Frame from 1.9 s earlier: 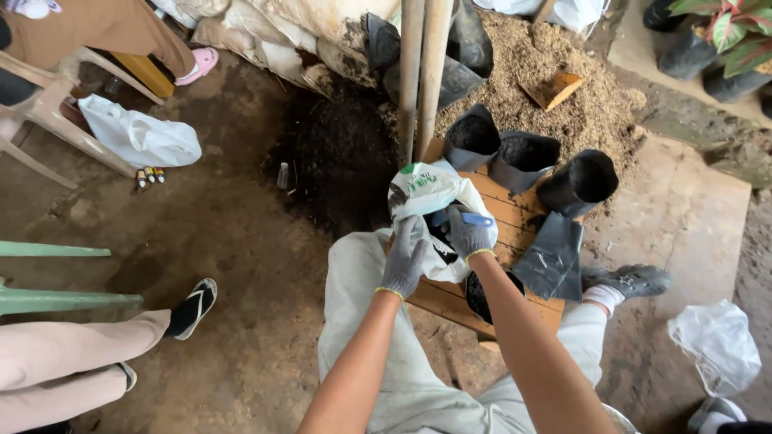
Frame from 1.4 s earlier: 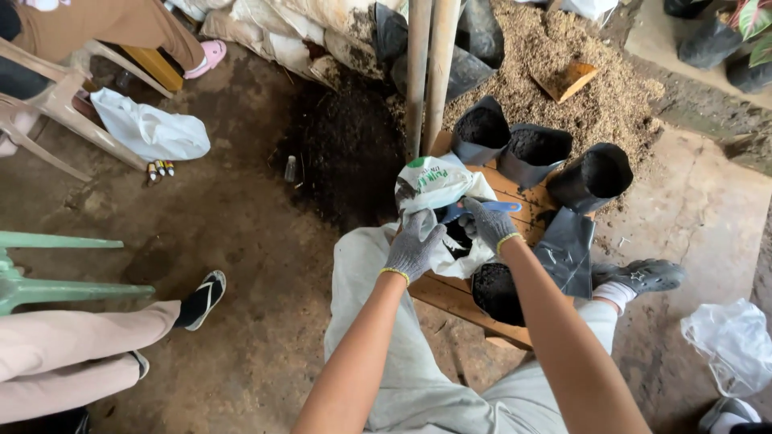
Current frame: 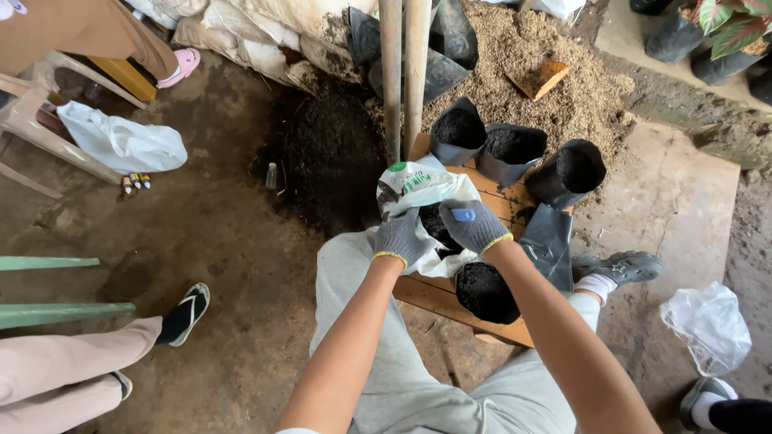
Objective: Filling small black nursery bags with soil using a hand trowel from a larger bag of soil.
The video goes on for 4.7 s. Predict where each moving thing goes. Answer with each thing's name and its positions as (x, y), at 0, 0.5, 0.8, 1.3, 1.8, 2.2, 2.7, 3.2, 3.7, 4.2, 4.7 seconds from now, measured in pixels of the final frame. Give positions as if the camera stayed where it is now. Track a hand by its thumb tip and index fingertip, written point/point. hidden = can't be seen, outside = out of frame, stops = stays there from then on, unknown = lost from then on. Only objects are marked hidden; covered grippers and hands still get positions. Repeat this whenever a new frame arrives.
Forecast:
blue plastic hand trowel: (456, 215) (460, 216) (467, 214) (471, 221) (500, 234) (537, 294) (529, 326) (535, 326) (518, 328) (506, 329) (525, 321)
left hand: (432, 242)/(418, 217) (432, 243)/(418, 210) (437, 244)/(420, 206) (437, 247)/(421, 212) (424, 240)/(419, 219) (448, 272)/(455, 240) (478, 301)/(477, 255) (453, 284)/(463, 251) (451, 270)/(463, 253) (447, 265)/(455, 252) (448, 265)/(456, 252)
right hand: (442, 210)/(441, 212) (448, 208)/(446, 214) (451, 206)/(451, 212) (477, 205)/(476, 222) (533, 224)/(525, 232) (572, 287)/(554, 292) (533, 326)/(528, 321) (543, 338)/(537, 326) (540, 326)/(527, 323) (521, 340)/(512, 333) (542, 327)/(526, 321)

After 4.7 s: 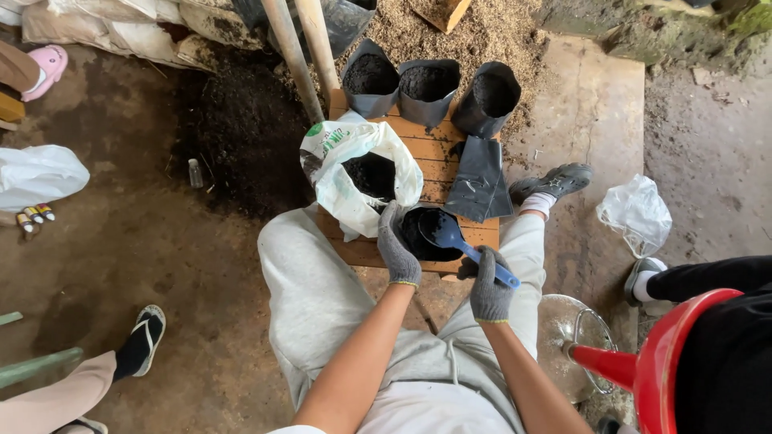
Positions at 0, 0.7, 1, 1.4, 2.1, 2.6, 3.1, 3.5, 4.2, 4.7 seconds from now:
blue plastic hand trowel: (468, 250) (461, 245) (462, 250) (466, 256) (474, 257) (412, 189) (391, 165) (398, 164) (407, 165) (415, 163)
left hand: (384, 215)/(391, 201) (393, 209)/(395, 198) (391, 213)/(394, 201) (393, 222)/(395, 202) (374, 224)/(384, 201) (336, 214)/(340, 195) (330, 208)/(329, 191) (333, 206)/(332, 189) (334, 210)/(333, 192) (348, 209)/(343, 187)
right hand: (483, 250)/(469, 249) (476, 238)/(464, 241) (479, 245)/(467, 248) (484, 249)/(478, 252) (484, 246)/(481, 248) (418, 179)/(421, 178) (377, 155)/(385, 162) (400, 149)/(401, 159) (416, 147)/(416, 156) (418, 148)/(422, 155)

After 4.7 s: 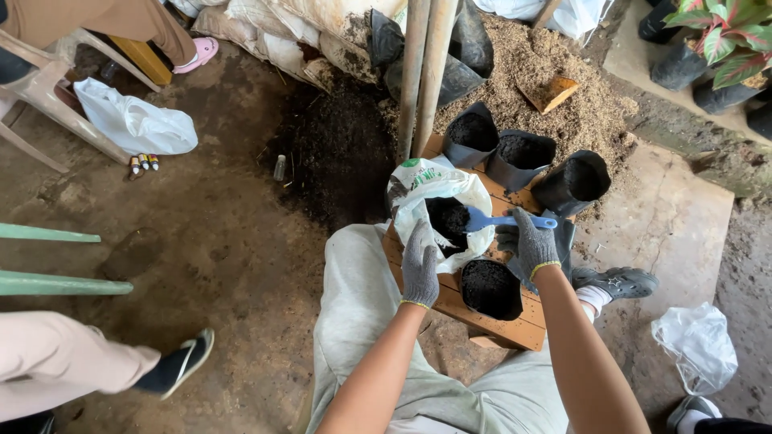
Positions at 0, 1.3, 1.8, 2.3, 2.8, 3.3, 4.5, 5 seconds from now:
blue plastic hand trowel: (496, 221) (540, 311) (532, 326) (545, 325) (520, 318) (521, 322) (539, 325) (534, 312)
left hand: (430, 242)/(427, 221) (478, 267)/(488, 236) (482, 279)/(489, 248) (474, 269)/(480, 245) (472, 273)/(478, 248) (478, 273)/(484, 247) (471, 272)/(484, 246) (483, 272)/(481, 250)
right hand: (504, 208)/(504, 215) (541, 303)/(536, 304) (532, 331)/(525, 318) (558, 338)/(549, 325) (535, 327)/(525, 320) (537, 326)/(524, 319) (542, 320)/(540, 316) (539, 306)/(537, 303)

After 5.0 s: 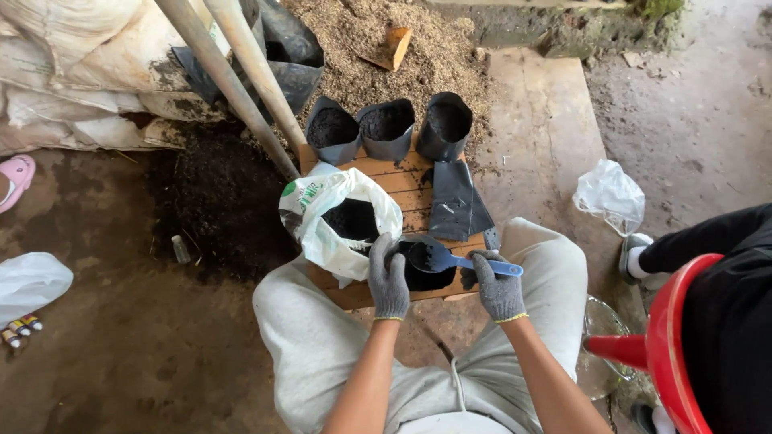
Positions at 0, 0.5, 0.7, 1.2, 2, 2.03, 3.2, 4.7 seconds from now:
blue plastic hand trowel: (463, 263) (457, 262) (453, 269) (460, 274) (387, 233) (380, 228) (349, 205) (461, 275)
left hand: (403, 255)/(391, 235) (397, 248)/(393, 247) (392, 247)/(392, 244) (381, 257)/(387, 243) (315, 258)/(306, 248) (315, 260)/(305, 250) (344, 260)/(315, 242) (381, 272)/(374, 248)
right hand: (464, 256)/(463, 253) (456, 258)/(454, 255) (460, 265)/(456, 264) (476, 267)/(467, 268) (388, 232)/(390, 226) (379, 225)/(380, 220) (324, 195)/(346, 206) (469, 266)/(461, 270)

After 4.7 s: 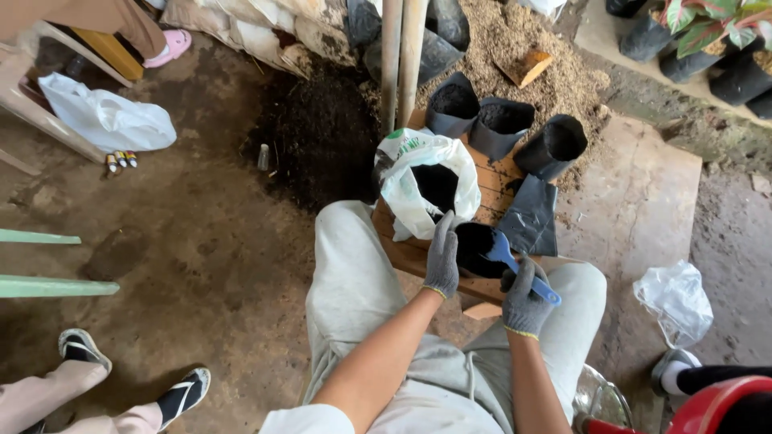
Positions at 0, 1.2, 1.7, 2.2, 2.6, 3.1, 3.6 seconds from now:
blue plastic hand trowel: (516, 268) (514, 260) (505, 271) (498, 270) (508, 270) (512, 238) (501, 257)
left hand: (450, 228)/(450, 209) (429, 222)/(446, 209) (439, 218)/(456, 208) (434, 218)/(456, 210) (473, 251)/(460, 220) (472, 250)/(461, 221) (465, 243)/(460, 218)
right hand: (530, 262)/(518, 264) (536, 254)/(527, 264) (513, 266)/(503, 270) (506, 268)/(500, 267) (513, 262)/(514, 262) (527, 241)/(536, 230) (510, 255)/(520, 264)

